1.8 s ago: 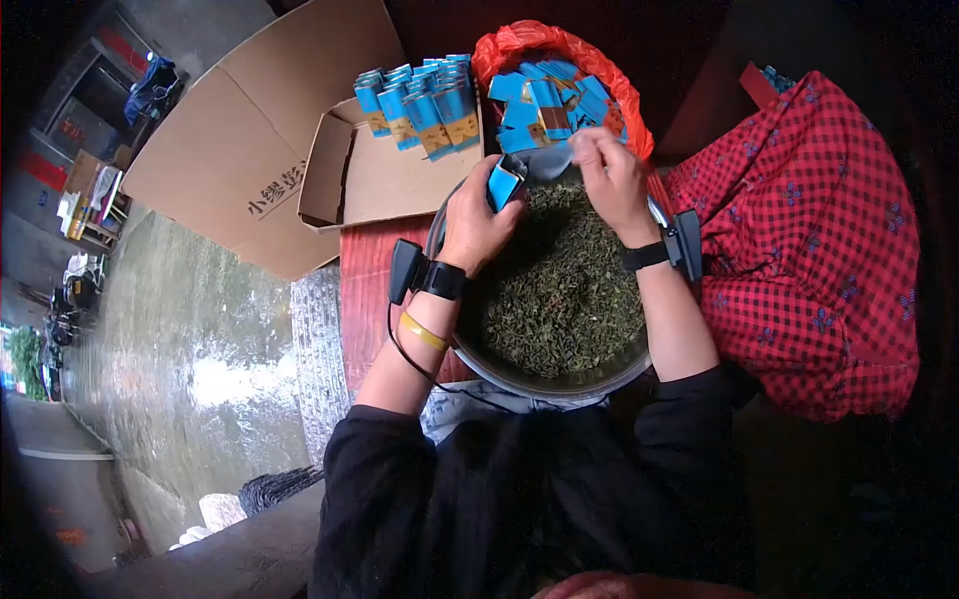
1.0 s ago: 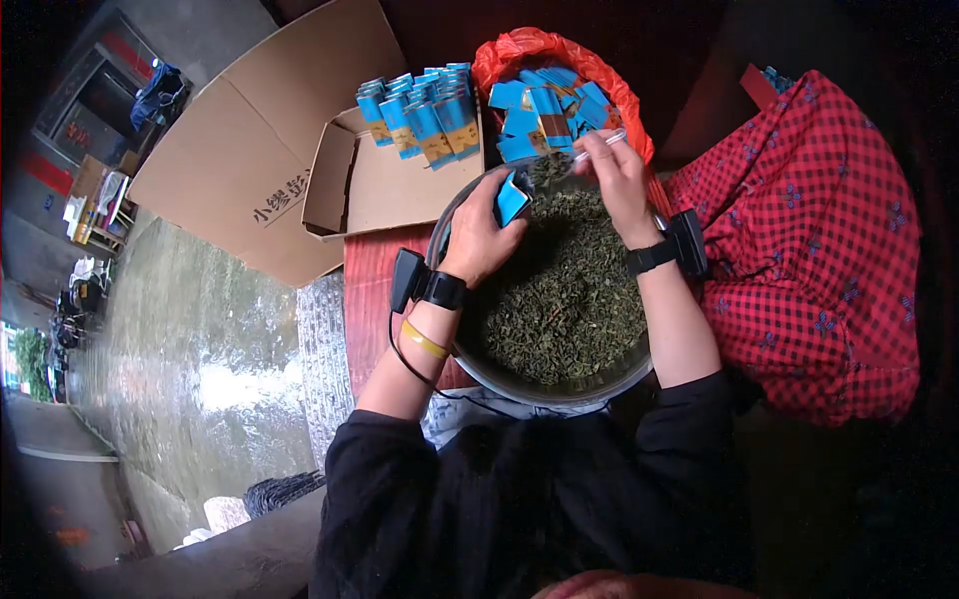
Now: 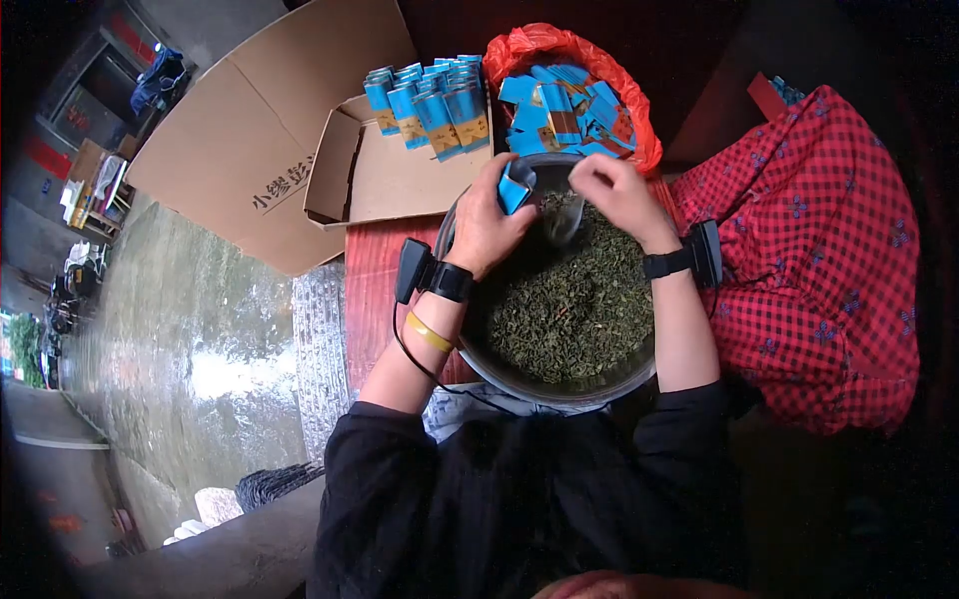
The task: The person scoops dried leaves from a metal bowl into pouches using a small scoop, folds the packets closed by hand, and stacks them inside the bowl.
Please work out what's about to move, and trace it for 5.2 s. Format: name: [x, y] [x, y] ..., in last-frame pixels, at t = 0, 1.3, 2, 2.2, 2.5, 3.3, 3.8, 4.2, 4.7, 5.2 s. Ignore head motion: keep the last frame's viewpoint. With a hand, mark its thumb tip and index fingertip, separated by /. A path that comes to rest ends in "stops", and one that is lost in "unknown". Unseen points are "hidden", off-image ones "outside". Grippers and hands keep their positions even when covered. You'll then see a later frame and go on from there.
small clear plastic scoop: [565, 219] [546, 227] hidden hidden hidden hidden [543, 219] [540, 173] [539, 173] [561, 228]
blue and gold pouch: [515, 186] [547, 187] [541, 210] [532, 207] [536, 211] [550, 200] [376, 117] [348, 106] [356, 101] [358, 98]
left hand: [531, 206]/[512, 156] [533, 188]/[528, 183] [528, 187]/[522, 187] [518, 179]/[512, 183] [522, 181]/[516, 181] [534, 188]/[529, 186] [361, 117]/[366, 118] [338, 111]/[337, 110] [352, 111]/[345, 109] [475, 101]/[479, 93]
right hand: [585, 166]/[582, 162] [551, 202]/[552, 185] [549, 185]/[545, 173] [539, 204]/[528, 196] [545, 184]/[547, 190] [554, 179]/[555, 171] [549, 184]/[541, 183] [544, 205]/[537, 201] [540, 205]/[536, 203] [557, 198]/[550, 197]

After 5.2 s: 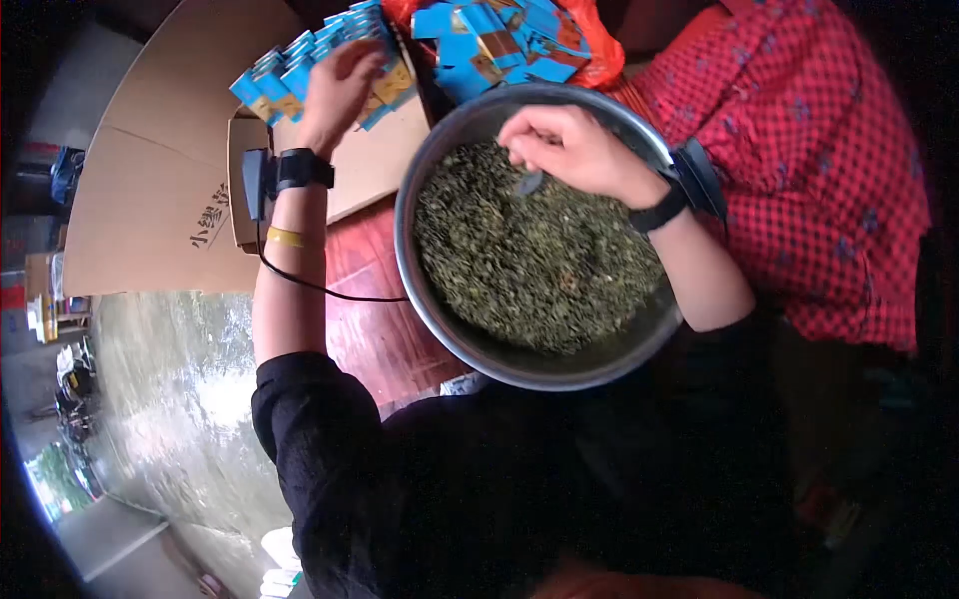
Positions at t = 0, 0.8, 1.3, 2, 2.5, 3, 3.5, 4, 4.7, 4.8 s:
stack of empty blue pouches: hidden hidden hidden hidden [488, 35] [526, 19] [575, 116] [515, 80] [495, 52] [504, 55]
left hand: [378, 54]/[381, 42] [509, 80]/[488, 102] [511, 79]/[494, 105] [511, 82]/[495, 104] [512, 80]/[497, 102] [509, 86]/[493, 102] [519, 45]/[525, 43] [487, 47]/[500, 45] [535, 73]/[519, 53] [526, 84]/[513, 57]
right hand: [515, 146]/[505, 145] [568, 87]/[551, 42] [521, 24]/outside [538, 98]/[519, 36] [479, 55]/[485, 5] [548, 36]/[532, 17] [585, 136]/[574, 108] [511, 72]/[513, 52] [560, 14]/[504, 18] [546, 16]/[512, 6]

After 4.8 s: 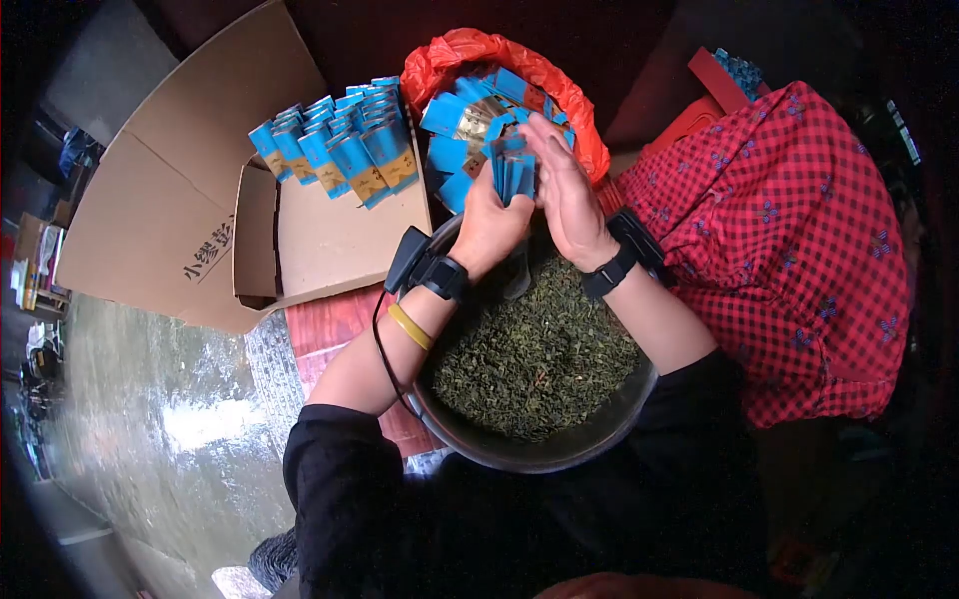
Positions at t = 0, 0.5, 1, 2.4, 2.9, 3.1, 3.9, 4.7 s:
stack of empty blue pouches: [512, 169] [546, 210] [554, 219] [560, 221] [560, 223] [537, 195] [534, 263] [554, 345]
left hand: [527, 198]/[519, 168] [536, 226]/[546, 189] [537, 234]/[549, 202] [537, 243]/[548, 210] [537, 244]/[548, 211] [530, 209]/[536, 183] [567, 304]/[557, 252] [558, 309]/[562, 281]
right hand: [556, 141]/[527, 121] [542, 149]/[532, 130] [541, 189]/[526, 162] [506, 159]/[508, 135] [485, 163]/[489, 120] [494, 139]/[496, 116] [542, 316]/[534, 277] [516, 368]/[513, 331]

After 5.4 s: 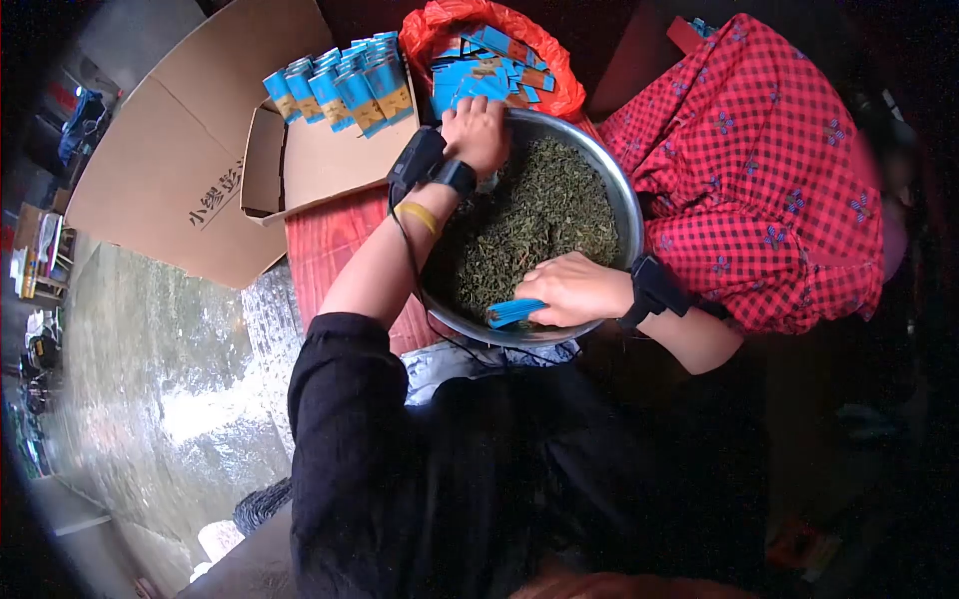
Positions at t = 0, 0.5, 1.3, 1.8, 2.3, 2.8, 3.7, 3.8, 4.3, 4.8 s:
stack of empty blue pouches: [515, 311] [510, 314] [501, 313] [487, 258] [491, 203] [533, 302] [556, 213] [554, 230] [535, 263] [547, 267]
left hand: [507, 133]/[498, 114] [499, 158]/[493, 155] [495, 116]/[482, 113] [495, 115]/[482, 114] [493, 113]/[480, 113] [499, 116]/[487, 114] [499, 118]/[486, 116] [499, 118]/[485, 116] [499, 115]/[486, 111] [522, 75]/[529, 75]
right hand: [540, 317]/[536, 304] [533, 314]/[529, 298] [527, 298]/[528, 292] [514, 242]/[513, 239] [519, 192]/[516, 187] [557, 290]/[554, 286] [546, 216]/[537, 195] [557, 226]/[550, 198] [575, 249]/[569, 217] [513, 104]/[505, 89]

